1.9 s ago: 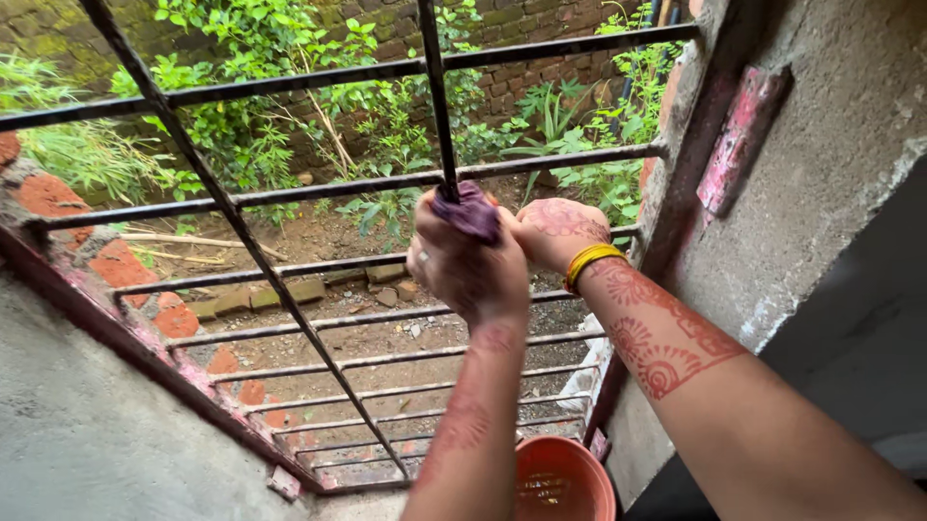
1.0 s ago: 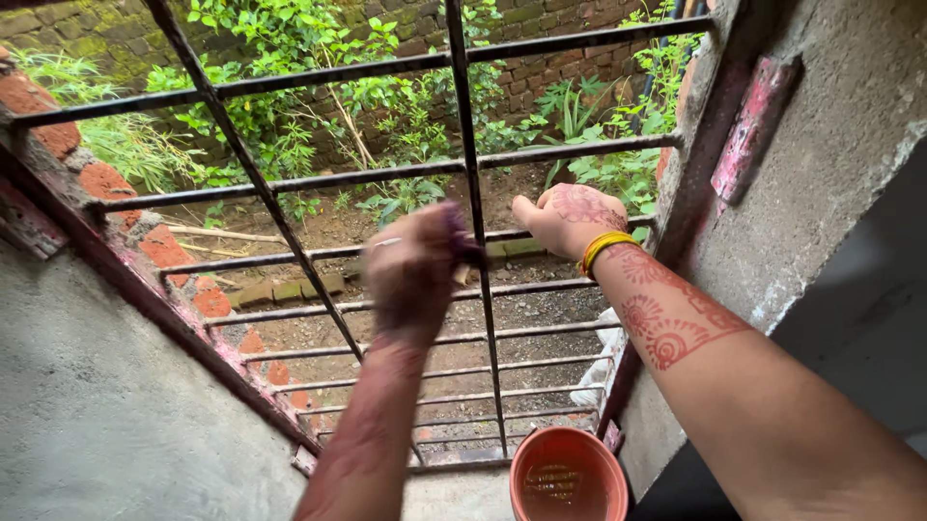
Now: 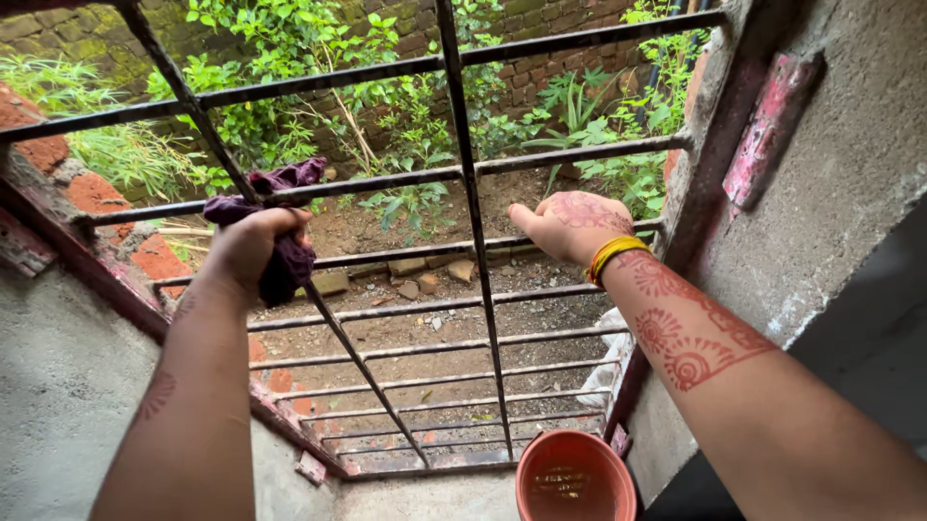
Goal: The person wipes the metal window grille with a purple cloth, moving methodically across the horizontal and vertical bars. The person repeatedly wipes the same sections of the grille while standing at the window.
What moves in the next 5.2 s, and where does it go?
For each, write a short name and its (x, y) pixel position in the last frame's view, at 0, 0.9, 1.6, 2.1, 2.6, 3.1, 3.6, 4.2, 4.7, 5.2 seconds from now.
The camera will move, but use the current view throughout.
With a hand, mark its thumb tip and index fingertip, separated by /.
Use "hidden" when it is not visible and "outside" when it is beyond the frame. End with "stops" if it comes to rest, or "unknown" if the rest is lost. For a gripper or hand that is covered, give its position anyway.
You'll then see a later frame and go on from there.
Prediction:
purple cloth: (275, 224) (263, 219) (277, 225) (280, 225) (272, 251) (211, 244) (239, 260) (274, 272) (276, 274) (255, 268)
left hand: (298, 213)/(298, 219) (292, 205)/(275, 211) (297, 212)/(230, 228) (304, 221)/(288, 217) (300, 258)/(277, 244) (222, 227)/(187, 228) (217, 228)/(217, 254) (263, 246)/(266, 253) (242, 243)/(258, 268) (240, 245)/(229, 261)

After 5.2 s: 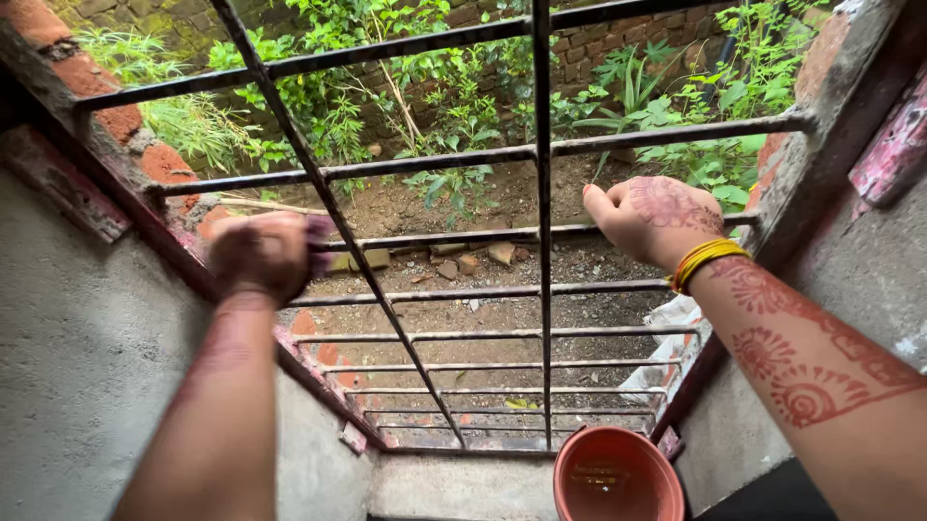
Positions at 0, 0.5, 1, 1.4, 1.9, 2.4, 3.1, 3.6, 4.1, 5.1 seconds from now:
purple cloth: (307, 246) (348, 255) (308, 265) (315, 264) (362, 256) (311, 259) (319, 264) (306, 253) (381, 248) (385, 250)
left hand: (293, 223)/(282, 238) (314, 206)/(328, 228) (285, 217)/(286, 247) (300, 218)/(301, 248) (327, 209)/(339, 243) (285, 212)/(296, 239) (306, 224)/(312, 237) (231, 215)/(248, 224) (304, 176)/(348, 163) (324, 221)/(319, 241)
right hand: (589, 194)/(608, 222) (589, 190)/(605, 221) (596, 186)/(606, 214) (594, 192)/(608, 222) (597, 184)/(608, 215) (603, 180)/(613, 209) (594, 191)/(610, 224) (590, 193)/(608, 224) (485, 301)/(481, 229) (386, 283)/(378, 240)

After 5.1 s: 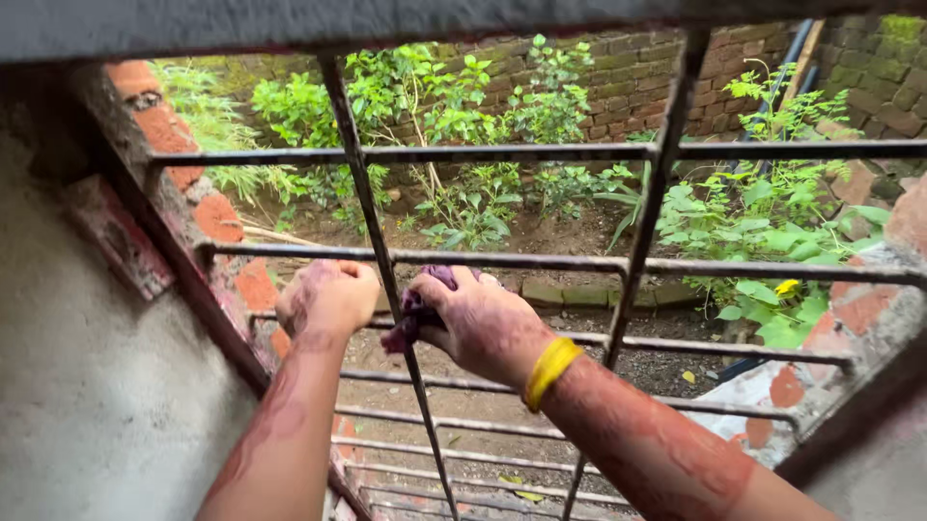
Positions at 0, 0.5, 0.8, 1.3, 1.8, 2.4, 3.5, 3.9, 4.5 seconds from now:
purple cloth: (423, 304) (490, 286) (424, 283) (454, 290) (494, 280) (434, 276) (491, 282) (444, 285) (422, 281)
left hand: (359, 264)/(348, 282) (375, 241)/(372, 261) (373, 240)/(369, 254) (364, 244)/(364, 259) (381, 272)/(386, 285) (419, 330)/(378, 276) (418, 337)/(384, 296) (424, 332)/(381, 299) (423, 340)/(390, 305)
right hand: (420, 337)/(418, 293) (486, 311)/(474, 279) (428, 310)/(407, 274) (459, 299)/(445, 284) (508, 301)/(483, 266) (440, 296)/(424, 267) (495, 306)/(464, 274) (456, 319)/(424, 278) (444, 314)/(405, 270)

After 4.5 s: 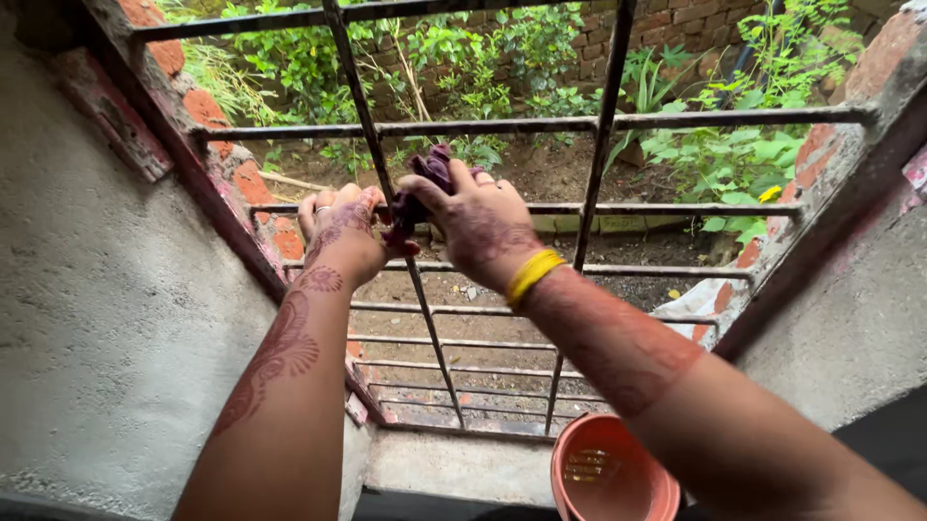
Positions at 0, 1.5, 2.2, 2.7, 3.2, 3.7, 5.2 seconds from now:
purple cloth: (420, 191) (453, 195) (647, 190) (638, 176) (621, 169) (625, 177) (659, 182)
right hand: (443, 225)/(401, 179) (459, 230)/(434, 182) (646, 190)/(659, 156) (636, 212)/(619, 181) (608, 208)/(597, 170) (615, 219)/(604, 179) (605, 220)/(635, 198)

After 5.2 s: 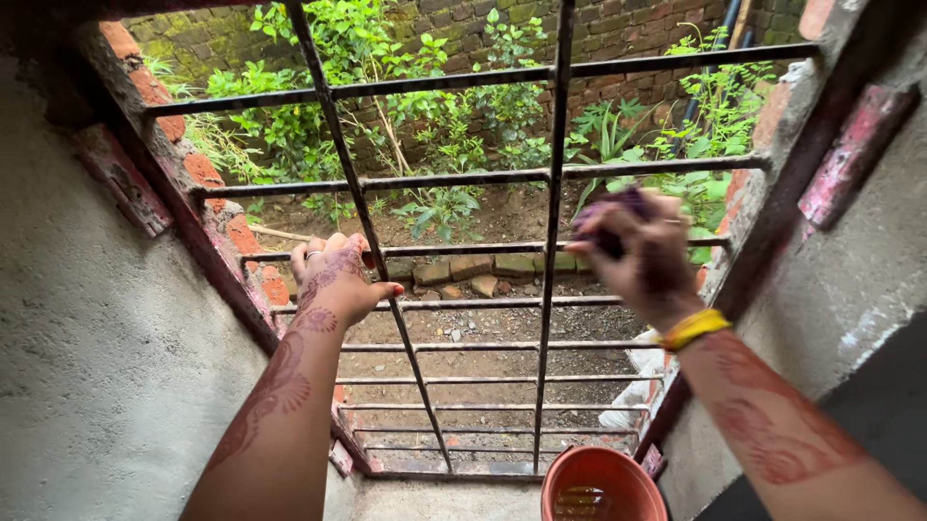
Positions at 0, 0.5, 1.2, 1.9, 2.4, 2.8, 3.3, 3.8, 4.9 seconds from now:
purple cloth: (608, 220) (602, 215) (606, 220) (665, 220) (607, 258) (564, 189) (569, 146) (567, 158) (580, 112)
left hand: (405, 289)/(369, 264) (402, 286)/(361, 250) (400, 251)/(350, 235) stops
right hand: (564, 255)/(589, 235) (565, 231)/(577, 222) (587, 229)/(600, 192) (620, 230)/(621, 218) (603, 227)/(614, 207) (529, 221)/(519, 194) (539, 175)/(533, 164) (563, 178)/(542, 161) (550, 136)/(547, 130)

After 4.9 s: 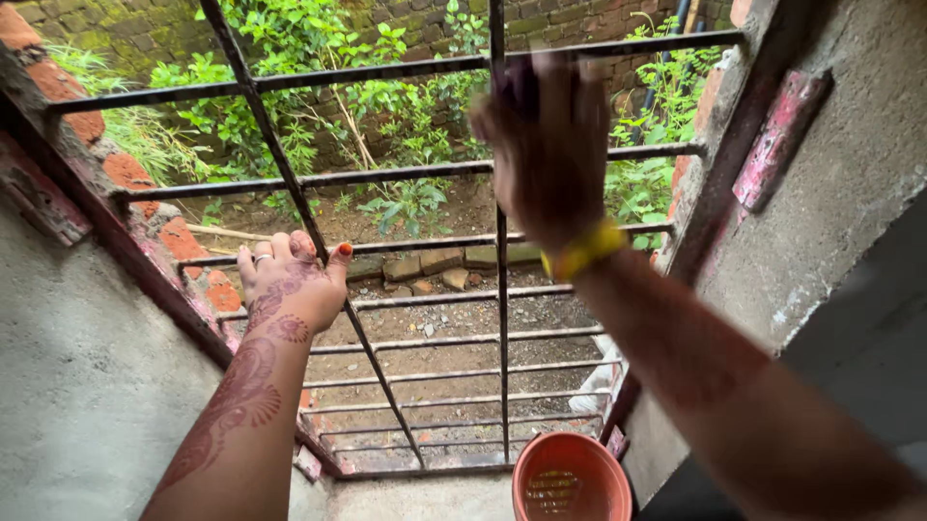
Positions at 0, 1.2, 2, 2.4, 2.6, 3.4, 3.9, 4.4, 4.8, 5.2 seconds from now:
purple cloth: (519, 94) (557, 198) (538, 207) (588, 202) (540, 220) (544, 287) (448, 260) (379, 288) (478, 223) (382, 252)
left hand: (345, 246)/(297, 235) (345, 247)/(299, 239) (341, 248)/(299, 239) (343, 249)/(299, 246) (343, 247)/(304, 239) (390, 272)/(347, 279) (426, 258)/(422, 251) (408, 272)/(356, 240) (473, 260)/(480, 187) (374, 237)/(382, 226)
right hand: (490, 120)/(486, 114) (533, 224)/(528, 207) (544, 239)/(521, 221) (569, 209)/(561, 208) (542, 237)/(521, 214) (544, 250)/(540, 228) (520, 242)/(510, 250) (522, 251)/(510, 241) (553, 227)/(552, 239) (549, 216)/(552, 232)

